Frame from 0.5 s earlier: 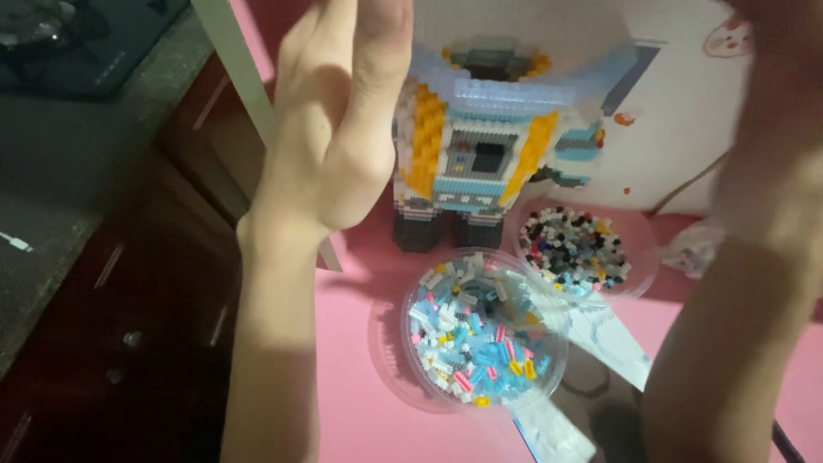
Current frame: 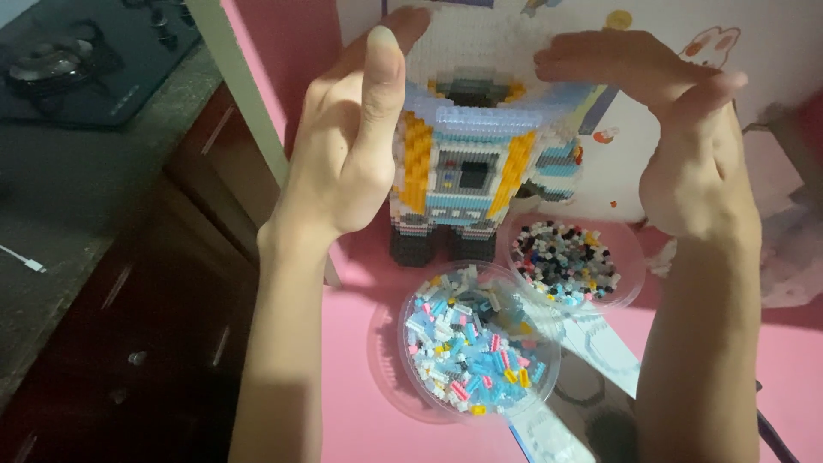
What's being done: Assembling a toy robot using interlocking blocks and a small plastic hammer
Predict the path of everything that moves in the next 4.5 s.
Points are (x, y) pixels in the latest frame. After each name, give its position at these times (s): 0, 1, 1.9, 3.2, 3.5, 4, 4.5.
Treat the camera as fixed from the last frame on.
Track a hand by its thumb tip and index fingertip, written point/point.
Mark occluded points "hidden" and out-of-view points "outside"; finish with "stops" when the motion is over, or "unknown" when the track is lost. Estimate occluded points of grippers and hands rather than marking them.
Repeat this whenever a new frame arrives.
white and blue block robot head: (495, 64) (495, 64) (479, 55) (485, 62) (530, 51) (759, 373) (714, 433)
left hand: (382, 59)/(364, 143) (378, 101)/(376, 20) (386, 74)/(392, 29) (462, 139)/(380, 5) (485, 178)/(409, 16) (596, 303)/(590, 199) (682, 397)/(661, 365)
right hand: (732, 93)/(548, 76) (580, 133)/(590, 33) (549, 100)/(565, 29) (517, 142)/outside (548, 180)/outside outside outside/(810, 386)

